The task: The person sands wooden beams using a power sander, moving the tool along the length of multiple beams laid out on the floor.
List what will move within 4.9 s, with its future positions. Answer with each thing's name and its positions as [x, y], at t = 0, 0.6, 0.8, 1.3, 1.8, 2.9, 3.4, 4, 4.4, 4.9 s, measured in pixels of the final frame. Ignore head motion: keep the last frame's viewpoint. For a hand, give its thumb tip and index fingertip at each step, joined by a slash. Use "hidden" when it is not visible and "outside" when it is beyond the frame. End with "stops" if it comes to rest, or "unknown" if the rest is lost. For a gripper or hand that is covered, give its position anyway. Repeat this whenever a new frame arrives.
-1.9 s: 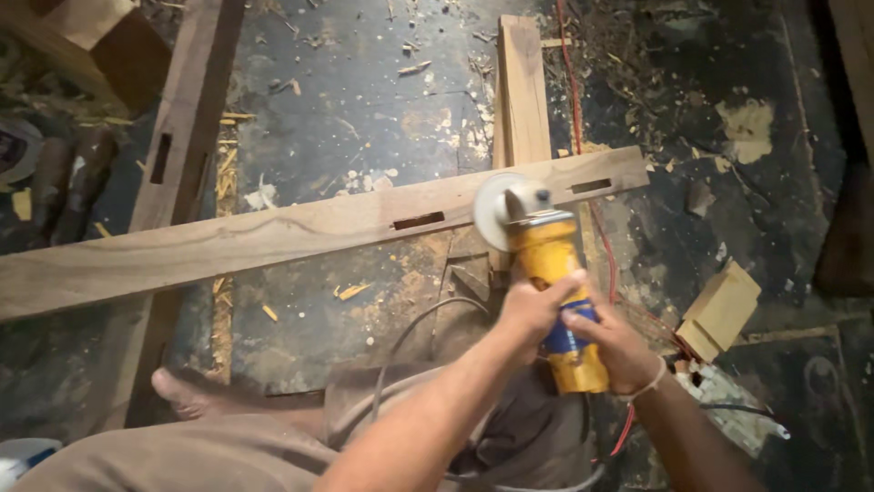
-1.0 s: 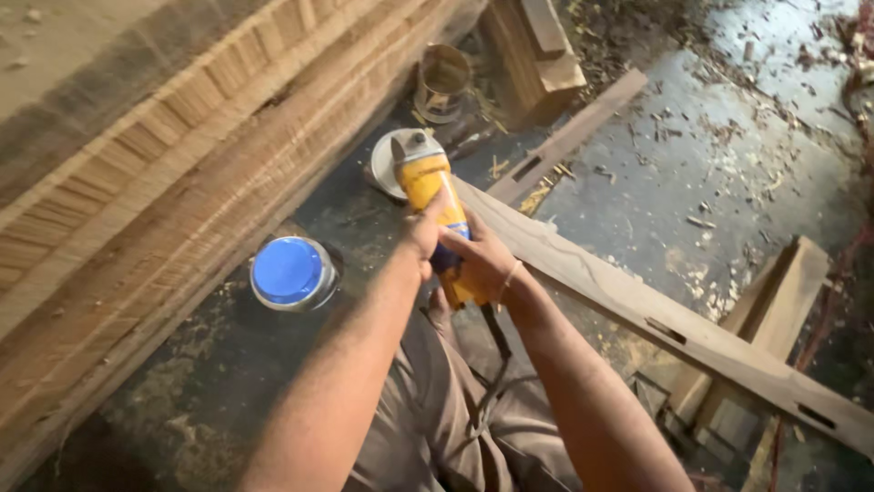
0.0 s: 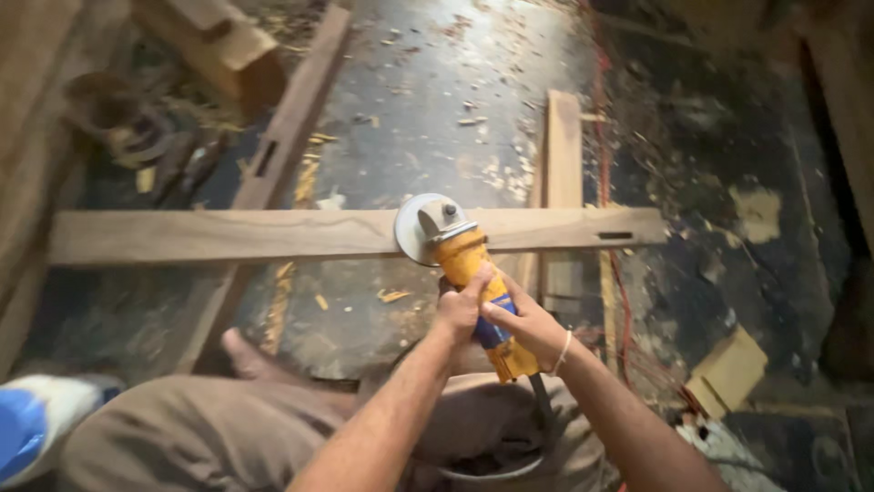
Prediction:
yellow and blue disc sander: [472, 277] [685, 291] [705, 299] [653, 273] [659, 280] [675, 278] [648, 280] [632, 281] [591, 268] [449, 265]
left hand: [486, 266]/[491, 269] [714, 286]/[685, 282] [732, 289]/[686, 290] [674, 260]/[659, 270] [675, 269]/[656, 277] [692, 268]/[672, 276] [668, 271]/[649, 281] [658, 272]/[641, 286] [608, 253]/[599, 264] [461, 242]/[463, 255]
right hand: [485, 307]/[483, 270] [695, 320]/[685, 292] [718, 322]/[706, 298] [644, 310]/[647, 276] [649, 322]/[657, 287] [670, 310]/[681, 281] [633, 313]/[655, 287] [612, 313]/[627, 296] [584, 301]/[599, 269] [446, 302]/[467, 251]

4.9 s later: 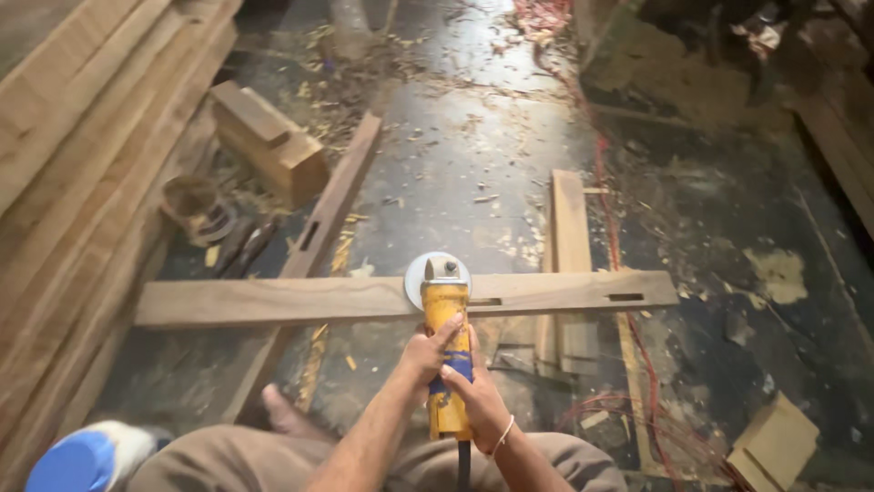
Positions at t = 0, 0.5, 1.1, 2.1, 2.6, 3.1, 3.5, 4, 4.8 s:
yellow and blue disc sander: [447, 339] [279, 336] [183, 340] [569, 341] [708, 364] [756, 409] [685, 382] [692, 384] [595, 357]
left hand: [456, 317]/[461, 329] [279, 315]/[302, 324] [173, 320]/[211, 325] [585, 327]/[590, 346] [733, 356]/[713, 360] [748, 414]/[736, 403] [401, 338]/[407, 275] [419, 320]/[415, 271] [524, 365]/[505, 350]
right hand: [442, 373]/[464, 325] [283, 374]/[296, 320] [189, 375]/[198, 323] [580, 382]/[583, 337] [724, 411]/[708, 373] [728, 430]/[716, 409] [688, 403]/[649, 372] [700, 419]/[662, 376] [579, 393]/[609, 328]

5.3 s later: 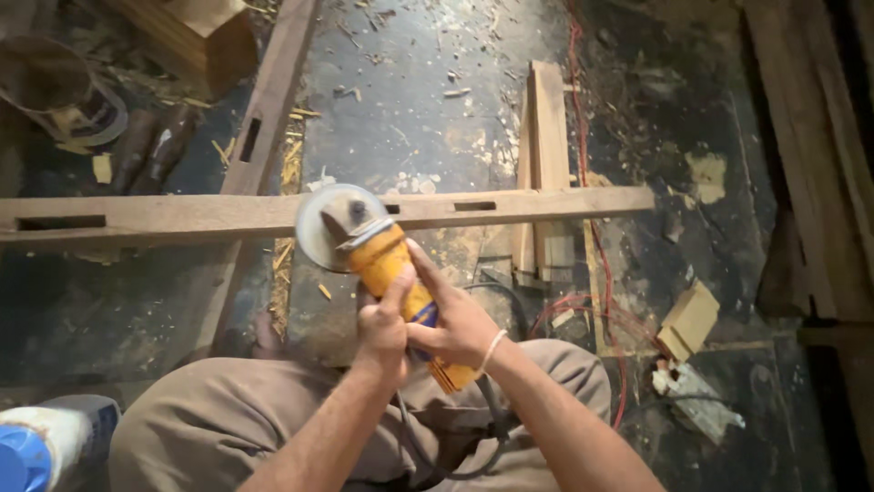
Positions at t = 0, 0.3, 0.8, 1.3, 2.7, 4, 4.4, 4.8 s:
yellow and blue disc sander: [395, 284] [518, 280] [594, 283] [345, 267] [670, 273] [694, 286] [675, 282] [609, 282]
left hand: [405, 270]/[393, 254] [534, 271]/[527, 260] [617, 270]/[597, 268] [350, 256]/[360, 256] [696, 263]/[679, 263] [732, 276]/[719, 276] [714, 272]/[697, 274] [630, 274]/[621, 274]
right hand: [405, 329]/[414, 239] [525, 325]/[541, 248] [583, 308]/[620, 248] [355, 308]/[364, 217] [659, 301]/[688, 238] [699, 318]/[696, 287] [680, 318]/[685, 282] [612, 327]/[623, 273]

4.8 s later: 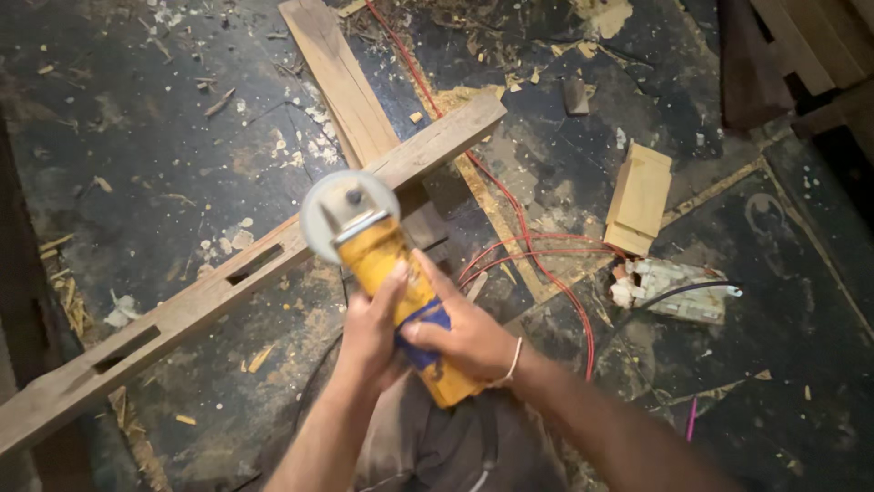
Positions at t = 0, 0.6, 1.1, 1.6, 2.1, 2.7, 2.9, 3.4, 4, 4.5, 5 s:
yellow and blue disc sander: [393, 284] [533, 205] [317, 324] [290, 333] [289, 337] [372, 279] [428, 249] [517, 192] [526, 176] [477, 204] [481, 202]
long pale wooden beam with mortise slots: [116, 358] [116, 358] [116, 358] [107, 350] [105, 353] [81, 353] stops
left hand: [399, 271]/[410, 260] [551, 181]/[544, 185] [323, 321]/[332, 297] [296, 339]/[306, 312] [292, 343]/[302, 313] [373, 264]/[375, 251] [434, 234]/[438, 226] [537, 168]/[533, 170] [544, 150]/[540, 153] [486, 181]/[487, 185] [496, 180]/[491, 182]
right hand: [413, 335]/[417, 255] [547, 235]/[551, 182] [442, 168]/[431, 159] [432, 156]/[422, 150] [430, 116]/[428, 110] [400, 345]/[408, 265] [453, 308]/[460, 235] [535, 240]/[550, 177] [541, 220]/[553, 164] [489, 258]/[499, 199] [494, 262]/[507, 204]

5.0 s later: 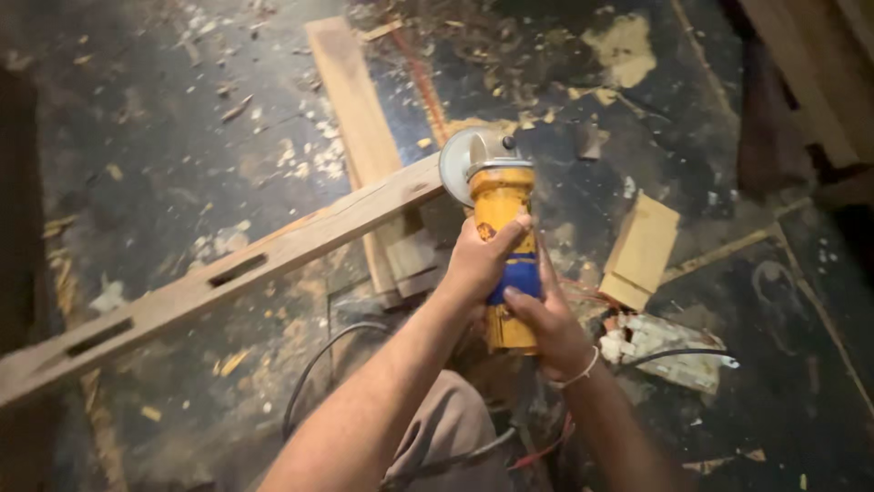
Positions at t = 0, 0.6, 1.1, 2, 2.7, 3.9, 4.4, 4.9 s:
yellow and blue disc sander: [504, 235] [376, 286] [234, 357] [384, 287] [598, 189] outside outside outside
left hand: [521, 216]/[516, 216] [385, 274]/[386, 264] [236, 352]/[250, 332] [391, 287]/[417, 280] [628, 170]/[615, 166] outside outside outside
right hand: [512, 299]/[530, 238] [389, 358]/[403, 276] [256, 434]/[273, 334] [419, 340]/[422, 274] [620, 231]/[622, 186] outside outside outside

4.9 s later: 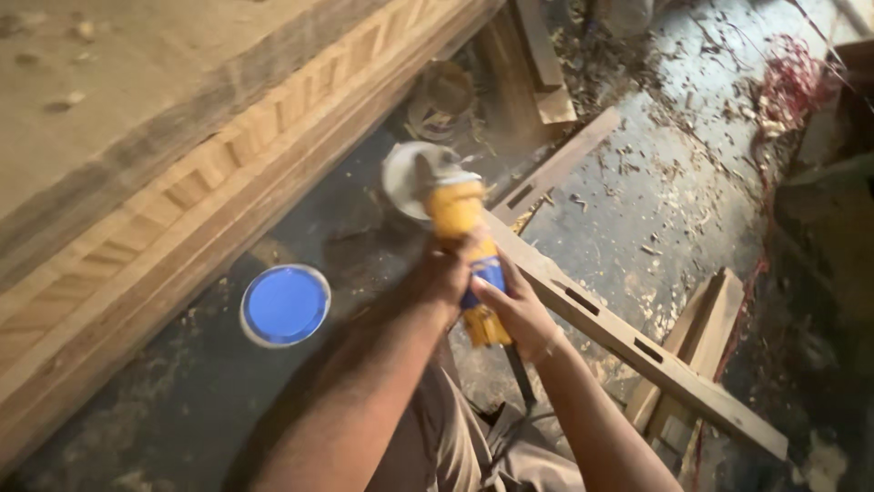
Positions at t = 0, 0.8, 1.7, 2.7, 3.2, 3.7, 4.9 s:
yellow and blue disc sander: [464, 239] [551, 312] [472, 216] [619, 379] [723, 476] outside [475, 228]
left hand: [483, 232]/[465, 224] [569, 310]/[565, 306] [490, 202]/[481, 197] [653, 389]/[642, 383] outside outside [492, 217]/[485, 215]
right hand: [479, 283]/[486, 246] [553, 359]/[561, 317] [478, 253]/[481, 221] [615, 426]/[620, 389] outside/[719, 488] outside [486, 272]/[488, 234]

